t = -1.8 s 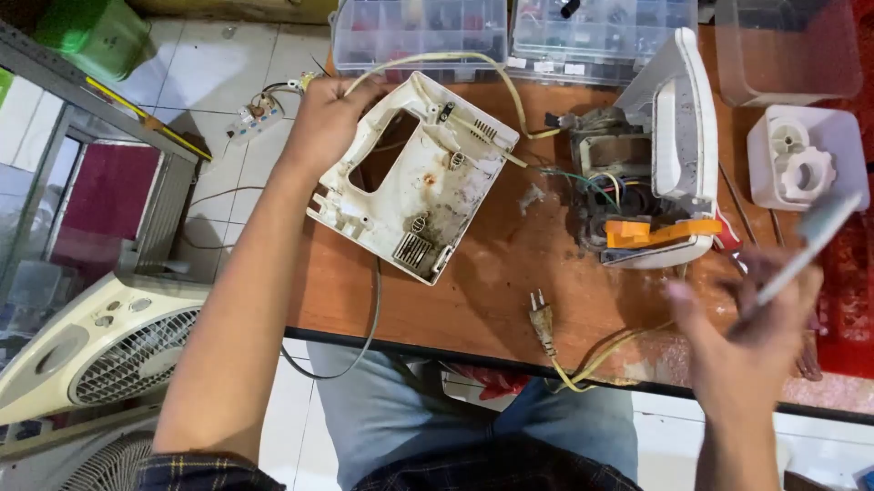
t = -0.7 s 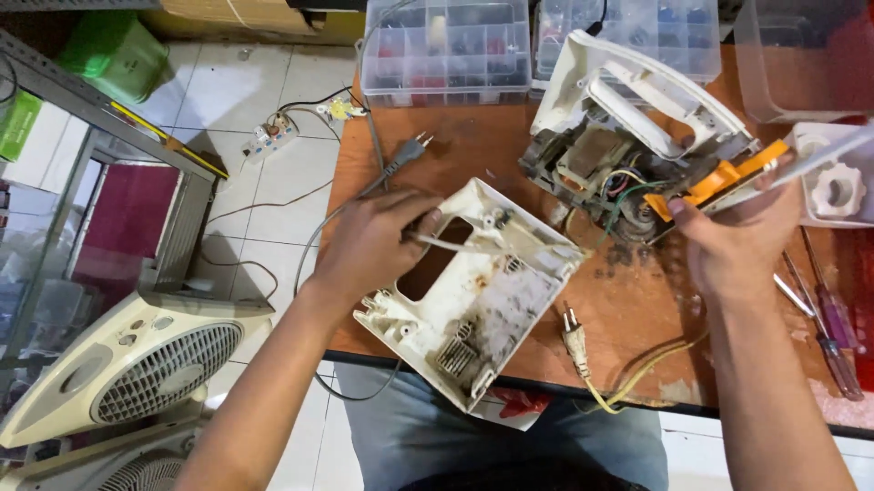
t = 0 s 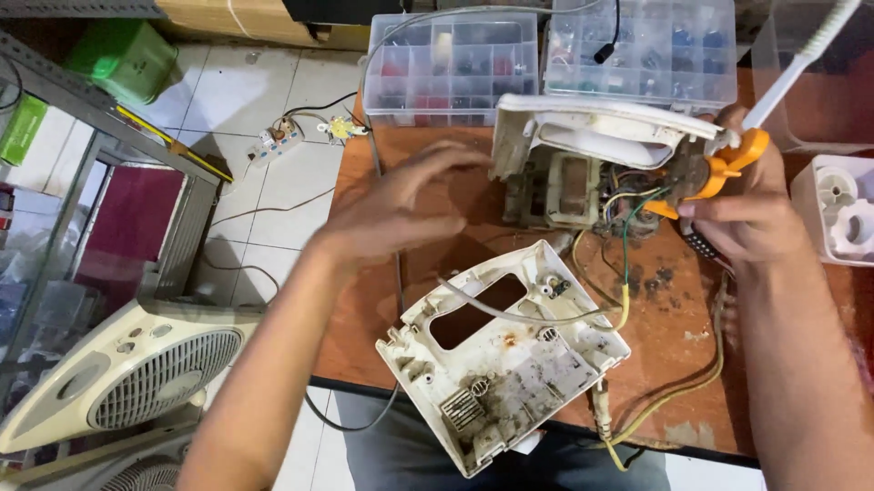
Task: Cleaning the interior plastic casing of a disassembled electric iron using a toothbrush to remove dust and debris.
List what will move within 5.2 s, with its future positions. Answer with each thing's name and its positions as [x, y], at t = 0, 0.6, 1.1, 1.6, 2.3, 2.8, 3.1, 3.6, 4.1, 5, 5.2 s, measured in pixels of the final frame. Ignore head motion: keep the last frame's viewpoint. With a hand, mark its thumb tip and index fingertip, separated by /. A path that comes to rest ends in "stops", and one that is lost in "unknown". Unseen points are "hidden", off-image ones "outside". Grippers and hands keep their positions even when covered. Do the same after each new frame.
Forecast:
white toothbrush: [785, 82] [773, 103] [805, 178] [781, 119] [758, 155] [762, 155] [778, 156] [650, 108] [598, 156] [573, 154] [505, 192]
white casing half with printed logo: [601, 125] [599, 143] [604, 147] [602, 139] [566, 128] [555, 108] [502, 78] [492, 106] [494, 112] [481, 101] [498, 97]
motor assembly with orange switch: [608, 194] [608, 198] [622, 195] [619, 205] [620, 228] [621, 243] [616, 238] [585, 235] stops
left hand: [464, 226]/[491, 164] [527, 159]/[518, 122] [529, 173]/[506, 142] [519, 172]/[492, 134] [490, 146]/[460, 122] [475, 137]/[453, 113] [426, 110]/[403, 81] [409, 104]/[406, 80] [403, 96]/[409, 90] [376, 103]/[383, 119] [405, 140]/[405, 132]
right hand: [688, 213]/[720, 141] [705, 216]/[713, 143] [702, 187]/[761, 144] [666, 199]/[722, 160] [639, 242]/[661, 185] [665, 239]/[668, 201] [708, 247]/[711, 179] [654, 144]/[664, 178] [609, 178]/[615, 156] [613, 191]/[593, 153] [563, 214]/[526, 195]

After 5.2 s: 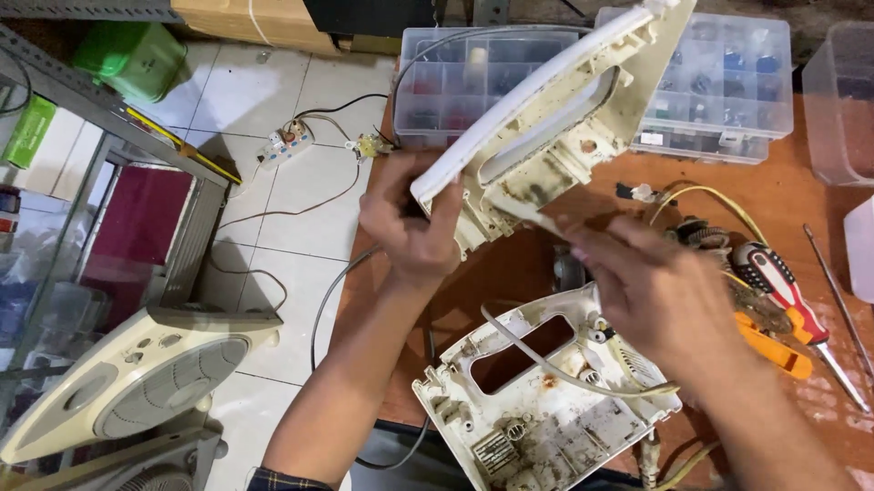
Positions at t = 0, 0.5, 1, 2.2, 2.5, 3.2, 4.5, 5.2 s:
white toothbrush: [549, 225] [553, 229] [591, 167] [539, 200] [541, 180] [499, 229] [492, 248] [493, 255]
white casing half with printed logo: [553, 130] [536, 127] [543, 155] [541, 176] [542, 169] [523, 116] [515, 112] [523, 123]
left hand: [453, 175]/[450, 165] [431, 148]/[436, 157] [445, 129]/[443, 150] [436, 139]/[450, 127] [437, 137]/[445, 127] [436, 126]/[446, 118] [395, 141]/[411, 140] [412, 156]/[428, 142]
right hand: [612, 251]/[572, 229] [609, 255]/[559, 233] [662, 187]/[609, 167] [620, 215]/[554, 200] [626, 190]/[563, 182] [573, 257]/[506, 225] [528, 287]/[501, 247] [522, 292]/[496, 246]

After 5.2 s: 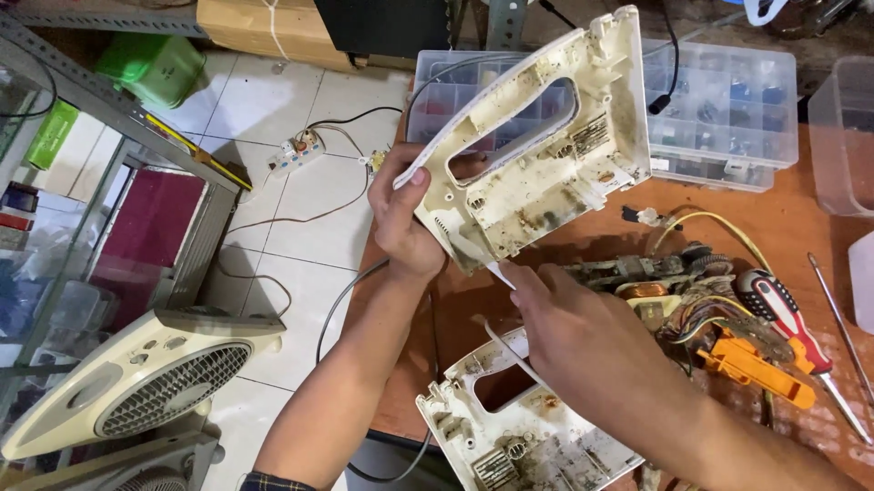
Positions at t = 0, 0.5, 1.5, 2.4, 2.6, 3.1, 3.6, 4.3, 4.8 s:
white toothbrush: [500, 273] [501, 283] [514, 228] [509, 240] [516, 247] [506, 229] [609, 181] [607, 152] [625, 130]
white casing half with printed logo: [533, 147] [522, 145] [532, 152] [545, 150] [558, 161] [567, 186] [558, 204] [550, 198] [548, 197]
left hand: [424, 176]/[440, 162] [437, 199]/[441, 179] [430, 186]/[442, 185] [446, 174]/[464, 181] [441, 169]/[464, 181] [420, 152]/[487, 190] [436, 143]/[483, 183] [471, 153]/[468, 176] [468, 149]/[458, 179]
right hand: [527, 311]/[503, 264] [541, 357]/[510, 289] [586, 304]/[535, 238] [587, 316]/[529, 248] [592, 311]/[537, 253] [596, 265]/[527, 239] [709, 201]/[629, 180] [686, 163]/[619, 158] [681, 132]/[636, 121]

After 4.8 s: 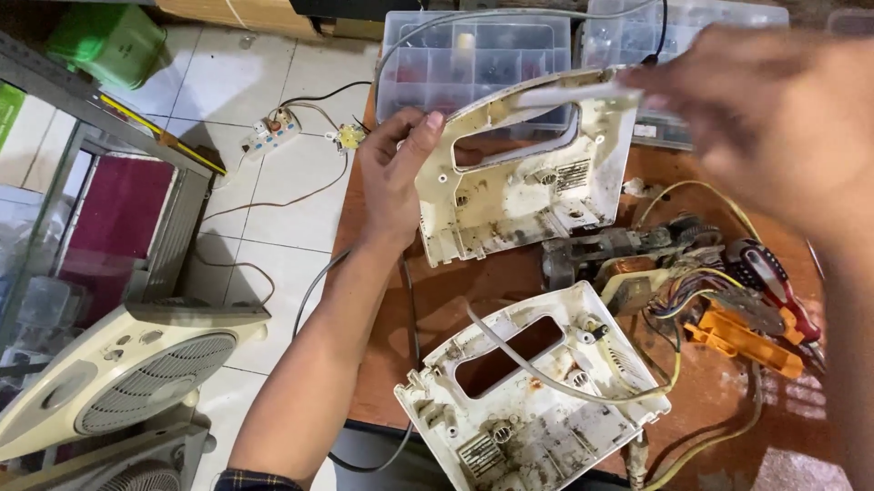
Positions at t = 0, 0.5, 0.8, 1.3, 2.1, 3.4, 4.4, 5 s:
white toothbrush: [608, 93] [643, 82] [637, 113] [592, 242] [637, 213] [702, 241] [532, 257] [558, 221]
white casing half with printed logo: [526, 170] [526, 175] [522, 160] [558, 159] [551, 160] [562, 153] [570, 143] [575, 140]
left hand: [438, 119]/[428, 153] [433, 124]/[425, 162] [399, 141]/[440, 154] [443, 180]/[474, 189] [446, 184]/[477, 189] [445, 188]/[472, 195] [449, 195]/[478, 200] [455, 188]/[489, 187]
right hand: [668, 93]/[620, 81] [689, 66]/[672, 55] [665, 145]/[664, 131] [614, 285]/[607, 276] [641, 259]/[644, 266] [709, 285]/[705, 282] [554, 293]/[564, 304] [589, 262]/[576, 261]

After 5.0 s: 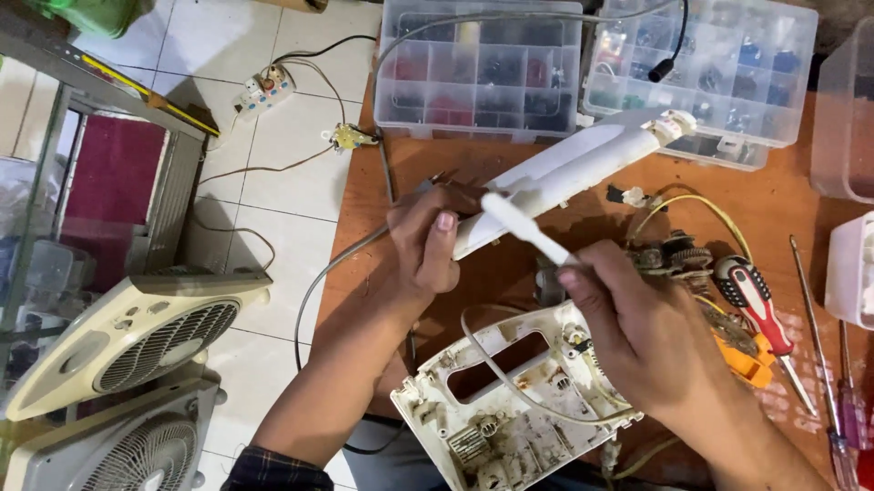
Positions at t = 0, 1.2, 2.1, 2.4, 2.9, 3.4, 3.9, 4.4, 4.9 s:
white toothbrush: [549, 247] [500, 286] [551, 268] [618, 244] [673, 238] [758, 328] [623, 347] [636, 283] [585, 368]
white casing half with printed logo: [571, 170] [583, 173] [572, 170] [560, 171] [596, 156] [529, 226] [475, 243] [478, 272] [476, 259]
left hand: [448, 217]/[483, 207] [449, 195]/[482, 211] [452, 219]/[505, 195] [419, 206]/[496, 205] [610, 222]/[565, 123] [551, 310]/[511, 263] [471, 277]/[486, 290] [514, 331]/[503, 330] [440, 336]/[465, 324]
right hand: [575, 291]/[564, 286] [522, 321]/[518, 313] [565, 318]/[563, 330] [625, 283]/[620, 300] [680, 283]/[665, 303] [756, 368]/[726, 368] [641, 388]/[626, 405] [652, 322]/[648, 325] [613, 408]/[601, 367]

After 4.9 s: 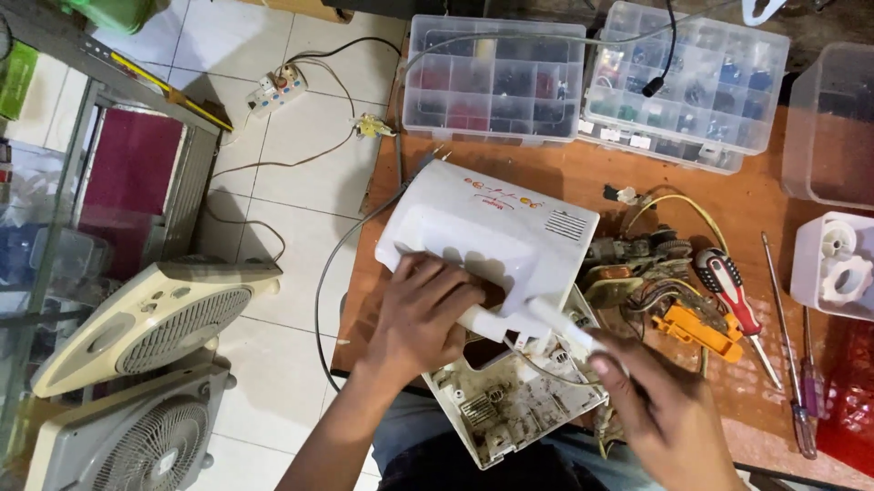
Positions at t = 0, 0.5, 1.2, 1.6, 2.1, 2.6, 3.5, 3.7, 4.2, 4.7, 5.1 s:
white toothbrush: [580, 336] [681, 274] [649, 268] [548, 261] [491, 248] [483, 259] [569, 177] [524, 211] [544, 169] [635, 187] [604, 201]
white casing half with printed logo: [489, 243] [494, 227] [499, 197] [483, 199] [517, 177] [517, 178] [509, 186] [508, 186] [498, 192] [486, 194] [477, 202]
left hand: [456, 309]/[479, 298] [455, 245]/[462, 261] [457, 233]/[433, 124] [442, 247]/[474, 143] [467, 182]/[494, 118] [465, 170]/[484, 155] [460, 179]/[485, 149] [462, 175]/[491, 113] [468, 152]/[502, 119] [427, 168]/[465, 121] [423, 174]/[463, 128]
right hand: [604, 367]/[594, 334] [624, 300]/[624, 304] [562, 317]/[591, 300] [573, 286]/[562, 301] [513, 289]/[503, 244] [523, 310]/[490, 263] [606, 222]/[582, 171] [595, 245]/[552, 195] [588, 211]/[537, 176] [634, 218]/[634, 182] [605, 236]/[618, 199]

